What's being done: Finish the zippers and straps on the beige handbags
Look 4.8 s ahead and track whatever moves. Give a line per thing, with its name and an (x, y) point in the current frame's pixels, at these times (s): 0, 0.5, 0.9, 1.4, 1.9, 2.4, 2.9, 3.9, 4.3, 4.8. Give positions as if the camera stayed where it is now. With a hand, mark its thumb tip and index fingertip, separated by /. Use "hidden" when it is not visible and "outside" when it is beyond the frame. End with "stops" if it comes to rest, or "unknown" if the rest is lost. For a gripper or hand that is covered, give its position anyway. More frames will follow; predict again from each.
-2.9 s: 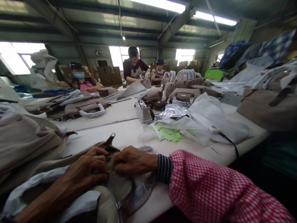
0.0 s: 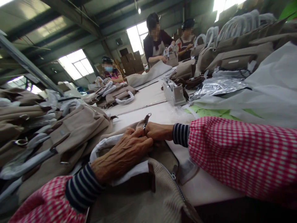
beige corduroy handbag with wrapped handles: (139, 177) (143, 177) (138, 181) (136, 179) (138, 176) (139, 177) (136, 181) (139, 183) (141, 177) (134, 166)
left hand: (150, 145)/(152, 153) (154, 145)/(151, 151) (138, 163)/(140, 163) (136, 162)/(136, 166) (137, 160)/(139, 163) (137, 161)/(138, 166) (141, 150)/(136, 158) (156, 146)/(150, 150) (148, 136)/(145, 149) unknown
right hand: (149, 141)/(144, 142) (140, 144)/(141, 142) (145, 146)/(144, 146) (147, 146)/(143, 148) (153, 152)/(152, 154) (150, 149)/(141, 147) (148, 158)/(146, 155) (159, 159)/(157, 157) (148, 142)/(149, 142) (149, 137)/(150, 135)

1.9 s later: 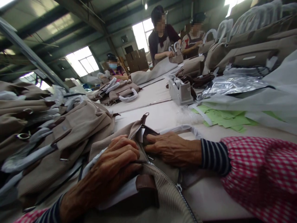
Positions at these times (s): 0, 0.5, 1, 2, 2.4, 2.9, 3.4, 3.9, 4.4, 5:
beige corduroy handbag with wrapped handles: (139, 180) (140, 181) (137, 185) (140, 187) (142, 181) (136, 167) (141, 165) (138, 167) (143, 170) (143, 172)
left hand: (139, 163)/(141, 166) (139, 165)/(140, 170) (143, 152)/(138, 160) (160, 148)/(153, 152) (152, 136)/(148, 151) unknown
right hand: (156, 154)/(155, 156) (153, 150)/(143, 147) (150, 160)/(148, 156) (163, 162)/(161, 159) (151, 143)/(152, 142) (152, 137)/(153, 135) (154, 137)/(153, 136) (199, 111)/(197, 114) (203, 120)/(205, 121) (240, 154)/(250, 159)

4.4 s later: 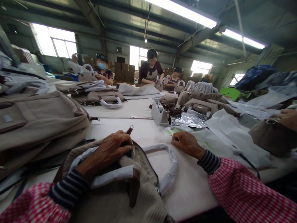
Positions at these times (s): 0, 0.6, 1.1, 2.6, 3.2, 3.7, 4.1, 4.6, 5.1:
beige corduroy handbag with wrapped handles: (118, 185) (117, 187) (117, 188) (113, 159) (117, 192) (115, 197) (116, 191) (116, 197) (117, 196)
coiled brown shoulder strap: hidden hidden hidden (173, 111) (172, 123) (162, 148) stops
right hand: (174, 141)/(175, 143) (193, 169)/(198, 173) (182, 148)/(177, 150) (172, 113)/(173, 112) (180, 129)/(176, 128) (175, 148)/(167, 152) (167, 137)/(163, 134) (160, 132)/(162, 134) (156, 132)/(157, 132)

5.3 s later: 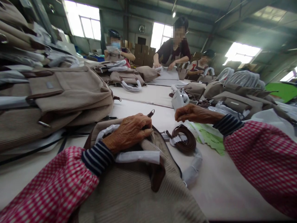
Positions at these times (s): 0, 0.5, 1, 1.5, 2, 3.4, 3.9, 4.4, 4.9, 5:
beige corduroy handbag with wrapped handles: (137, 175) (137, 175) (137, 171) (136, 170) (136, 171) (136, 169) (137, 168) (136, 169) (137, 172) (137, 172)
coiled brown shoulder strap: (183, 140) (183, 140) (185, 145) (185, 145) (180, 153) (178, 153) (176, 153) (178, 150) (182, 150) (180, 149)
left hand: (151, 130)/(149, 132) (151, 130)/(149, 133) (153, 128)/(149, 132) (151, 125)/(145, 130) (150, 125)/(145, 131) (151, 127)/(147, 131) (144, 132)/(152, 133) (148, 130)/(147, 134) (154, 130)/(150, 132) (154, 130)/(151, 132)
right hand: (178, 122)/(178, 122) (169, 121)/(171, 122) (166, 134)/(165, 135) (173, 133)/(178, 137) (166, 140)/(171, 144) (162, 139)/(164, 142) (159, 137)/(162, 140) (164, 136)/(167, 141) (174, 139)/(170, 143) (176, 137)/(171, 139)

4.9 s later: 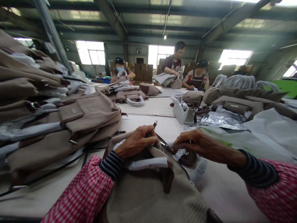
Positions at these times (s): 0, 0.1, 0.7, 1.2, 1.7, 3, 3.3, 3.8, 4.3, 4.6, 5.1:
beige corduroy handbag with wrapped handles: (148, 178) (148, 179) (148, 178) (149, 177) (148, 175) (149, 174) (146, 168) (147, 164) (150, 176) (151, 180) (156, 187)
coiled brown shoulder strap: (187, 155) (185, 155) (185, 153) (182, 154) (179, 156) (178, 154) (178, 154) (179, 154) (179, 155) (187, 152) (183, 150)
left hand: (159, 139)/(156, 141) (159, 140)/(157, 141) (159, 139)/(157, 141) (159, 138)/(158, 137) (154, 140)/(152, 145) (161, 138)/(159, 141) (161, 138)/(158, 143) (161, 138)/(158, 143) (158, 139)/(157, 141) (164, 138)/(165, 136) (168, 163)/(172, 171)
right hand: (177, 146)/(174, 150) (179, 144)/(176, 146) (186, 148)/(188, 152) (161, 132)/(163, 137) (160, 140)/(162, 143) (162, 136)/(162, 140) (162, 135)/(163, 139) (162, 136)/(163, 139) (160, 137)/(163, 141) (177, 137)/(176, 136) (190, 163)/(188, 162)

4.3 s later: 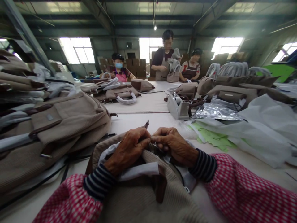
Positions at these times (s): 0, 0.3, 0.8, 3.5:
beige corduroy handbag with wrapped handles: (142, 183) (141, 190) (146, 198) (121, 221)
coiled brown shoulder strap: (172, 156) (181, 152) (177, 149) hidden
left hand: (149, 139)/(149, 142) (154, 139)/(155, 136) (160, 167)/(165, 175) (147, 171)/(148, 182)
right hand: (150, 138)/(155, 141) (169, 136)/(167, 134) (185, 162)/(183, 161) (135, 186)/(126, 179)

